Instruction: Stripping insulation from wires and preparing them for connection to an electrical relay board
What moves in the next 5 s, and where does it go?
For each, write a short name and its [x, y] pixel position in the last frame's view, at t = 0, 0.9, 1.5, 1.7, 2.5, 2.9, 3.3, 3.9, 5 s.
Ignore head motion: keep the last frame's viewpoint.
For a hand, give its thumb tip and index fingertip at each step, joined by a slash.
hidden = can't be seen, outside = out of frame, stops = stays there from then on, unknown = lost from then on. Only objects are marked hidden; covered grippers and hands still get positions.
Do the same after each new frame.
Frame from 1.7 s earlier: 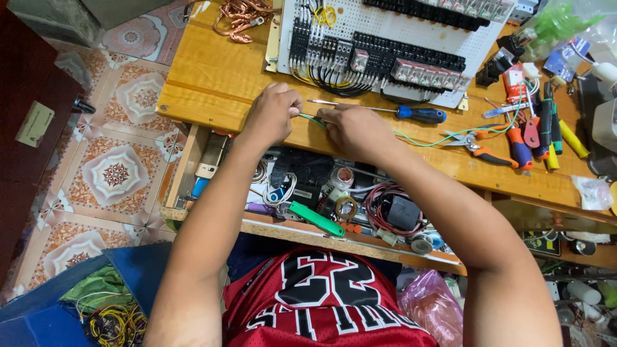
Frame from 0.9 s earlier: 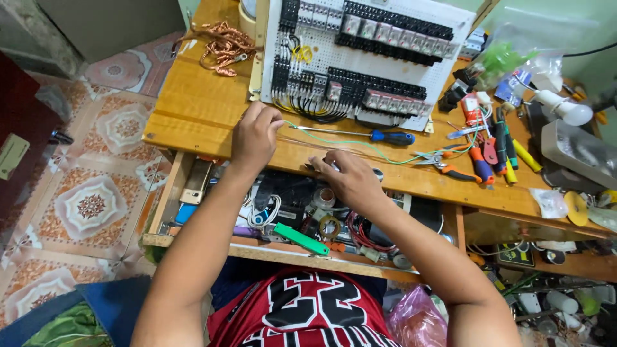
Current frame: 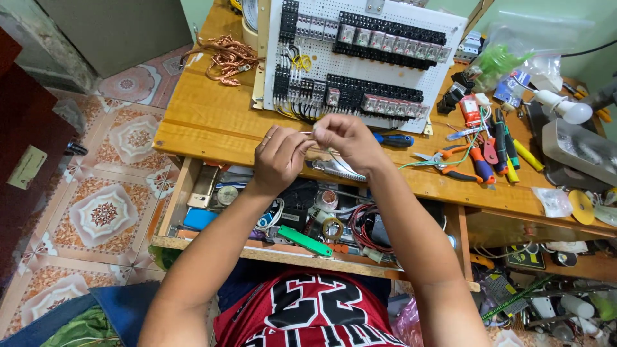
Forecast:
thin green wire: [405, 165] [400, 166] [376, 162] [395, 152] [379, 150] [382, 153] [360, 135] [410, 156] [348, 146]
short piece of green insulation: hidden [455, 87] [318, 84] [212, 76] hidden hidden hidden hidden hidden
left hand: [314, 139]/[308, 140] [404, 245]/[398, 249] [300, 134]/[302, 144] [267, 122]/[276, 130] [262, 125]/[268, 135] [278, 114]/[287, 121] [316, 104]/[321, 115] [344, 147]/[340, 137] [300, 109]/[299, 111]
right hand: [314, 132]/[314, 133] [479, 73]/[461, 82] [324, 94]/[315, 84] [226, 87]/[213, 70] [168, 88]/[166, 76] [310, 137]/[308, 124] [363, 138]/[362, 136] [354, 149]/[352, 146] [353, 148]/[351, 145]

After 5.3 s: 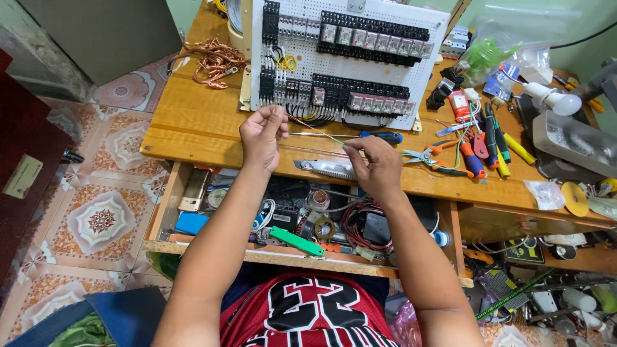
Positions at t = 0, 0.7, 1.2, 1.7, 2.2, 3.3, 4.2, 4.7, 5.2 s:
thin green wire: [340, 144] [356, 138] [366, 134] [375, 128] [401, 157] stops
left hand: [281, 107]/[281, 109] [323, 139]/[326, 141] [330, 161]/[333, 154] [327, 153]/[326, 147] [336, 168]/[337, 160] [333, 151]/[338, 148] [334, 160]/[336, 154] [330, 160]/[334, 158] [332, 162]/[331, 148]
right hand: [346, 146]/[344, 145] [364, 139]/[363, 139] [377, 128]/[374, 128] [391, 123]/[390, 125] [335, 151]/[327, 139] [337, 164]/[335, 158] [342, 157]/[339, 156] [338, 162]/[335, 157] [337, 166]/[334, 161]

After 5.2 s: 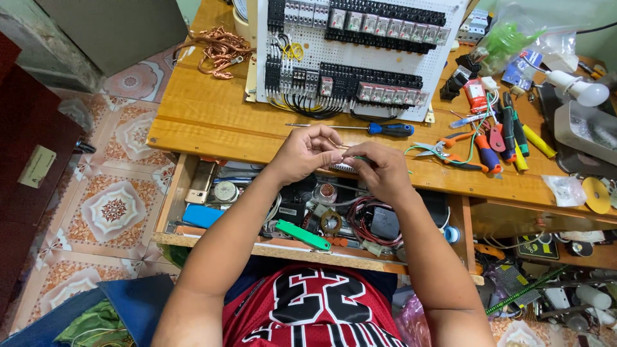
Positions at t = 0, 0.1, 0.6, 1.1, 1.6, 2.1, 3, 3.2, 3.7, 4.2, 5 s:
left hand: [341, 156]/[340, 141] [341, 155]/[340, 139] [336, 136]/[339, 127] [345, 151]/[348, 145] [346, 147]/[351, 144] [350, 150]/[353, 150] [346, 143]/[346, 147] [345, 145]/[345, 156] [353, 150]/[356, 144] [350, 148]/[350, 148] [347, 151]/[350, 150]
right hand: [346, 160]/[343, 155] [343, 163]/[343, 153] [350, 153]/[347, 150] [351, 150]/[350, 149] [354, 147]/[354, 145] [358, 148]/[355, 153] [356, 146]/[354, 147] [355, 150]/[353, 147] [360, 148]/[358, 157] [352, 149]/[353, 151] [357, 146]/[356, 157]

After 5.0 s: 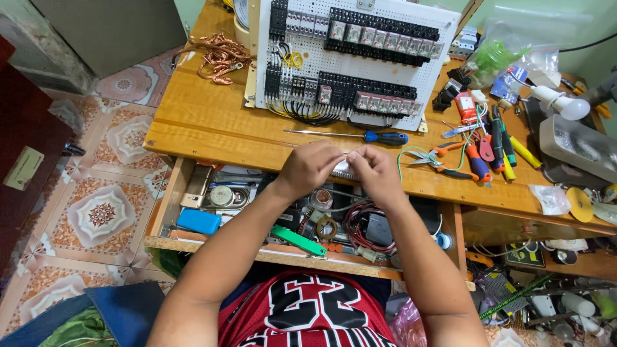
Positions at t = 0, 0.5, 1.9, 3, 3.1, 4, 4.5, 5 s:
thin green wire: [401, 153] [404, 149] [415, 154] [413, 161] [415, 162] [414, 161] [406, 159] [408, 156]
left hand: [342, 159]/[345, 157] [344, 153]/[342, 162] [343, 158]/[343, 156] [341, 166]/[339, 166] [342, 162]/[342, 163] [339, 162]/[338, 163] [337, 165]/[335, 169] [337, 170]/[334, 176]
right hand: [352, 154]/[351, 164] [349, 153]/[348, 154] [353, 152]/[353, 152] [351, 158]/[351, 169] [350, 156]/[352, 156] [346, 166]/[344, 154] [345, 165]/[345, 167] [350, 171]/[344, 170]

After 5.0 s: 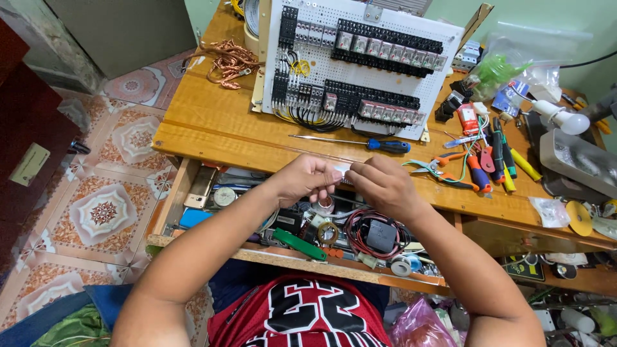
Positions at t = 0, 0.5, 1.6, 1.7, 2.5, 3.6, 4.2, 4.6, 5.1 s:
thin green wire: [411, 164] [407, 169] [418, 167] [415, 164] [411, 165] [388, 164] stops
silver utility knife: [342, 173] [342, 173] [342, 173] [342, 173] [342, 173] [326, 170] [328, 157] stops
left hand: [340, 176]/[337, 182] [333, 167]/[338, 169] [346, 174]/[343, 168] [344, 172]/[346, 180] [337, 169]/[338, 169] [297, 146]/[295, 146] [298, 148]/[297, 147] [298, 148]/[299, 147] [298, 154]/[298, 152]
right hand: [354, 177]/[348, 176] [351, 167]/[348, 173] [356, 166]/[355, 166] [354, 174]/[351, 172] [349, 170]/[351, 173] [326, 185]/[326, 168] [326, 165]/[325, 146] [326, 165]/[326, 152] [326, 163]/[326, 152]

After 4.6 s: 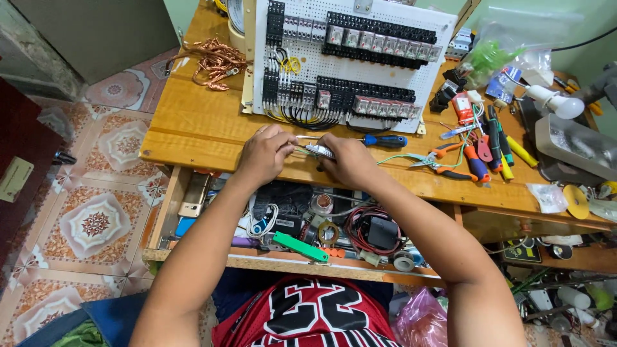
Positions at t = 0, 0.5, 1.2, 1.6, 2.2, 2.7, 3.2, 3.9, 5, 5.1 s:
silver utility knife: [323, 152] [325, 152] [317, 158] [318, 160] [318, 154] [312, 155] [299, 154] [295, 152] stops
left hand: [294, 147]/[294, 145] [293, 153]/[294, 151] [284, 148]/[289, 152] [279, 149]/[288, 153] [277, 151]/[286, 154] [276, 149]/[287, 154] [279, 152]/[283, 145] [278, 149]/[283, 153] stops
right hand: [323, 162]/[322, 149] [323, 160]/[322, 149] [309, 166]/[304, 152] [311, 168]/[306, 154] [316, 162]/[303, 143] [315, 160]/[300, 147] [306, 159]/[295, 149] [302, 158]/[297, 154] stops

